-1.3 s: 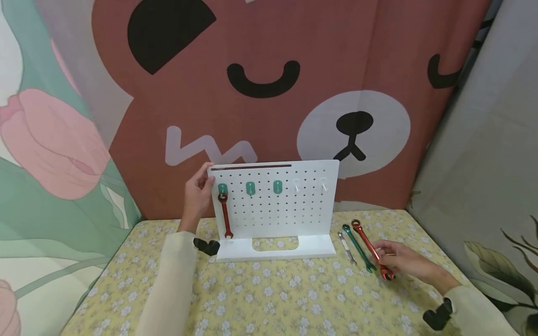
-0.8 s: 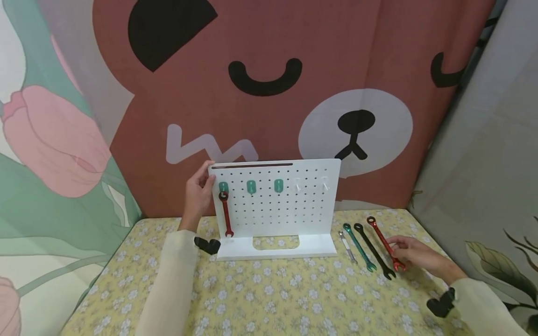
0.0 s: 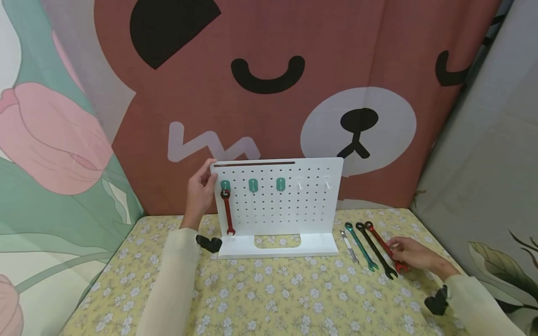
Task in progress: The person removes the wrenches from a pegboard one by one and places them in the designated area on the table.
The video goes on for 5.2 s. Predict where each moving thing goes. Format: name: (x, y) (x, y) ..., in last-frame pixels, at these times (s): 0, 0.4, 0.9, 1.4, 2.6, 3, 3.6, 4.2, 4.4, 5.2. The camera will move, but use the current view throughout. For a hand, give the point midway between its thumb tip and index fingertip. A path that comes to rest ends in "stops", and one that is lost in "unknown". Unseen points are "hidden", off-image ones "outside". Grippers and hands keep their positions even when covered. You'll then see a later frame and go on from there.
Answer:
right hand: (392, 250) (392, 250) (393, 253) (390, 243) (284, 233) (262, 231) (241, 222) (230, 219) (227, 218) (228, 225)

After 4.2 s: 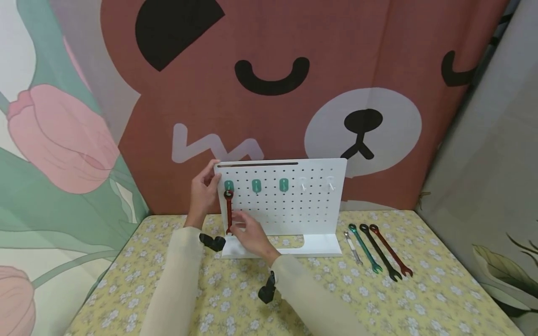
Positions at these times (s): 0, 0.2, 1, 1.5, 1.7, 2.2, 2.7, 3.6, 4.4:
red combination wrench: (230, 213) (227, 213) (230, 221) (231, 220) (230, 220) (235, 225) (268, 238) (353, 250) (398, 247)
right hand: (233, 219) (230, 218) (231, 225) (231, 222) (231, 222) (236, 226) (268, 239) (352, 247) (399, 243)

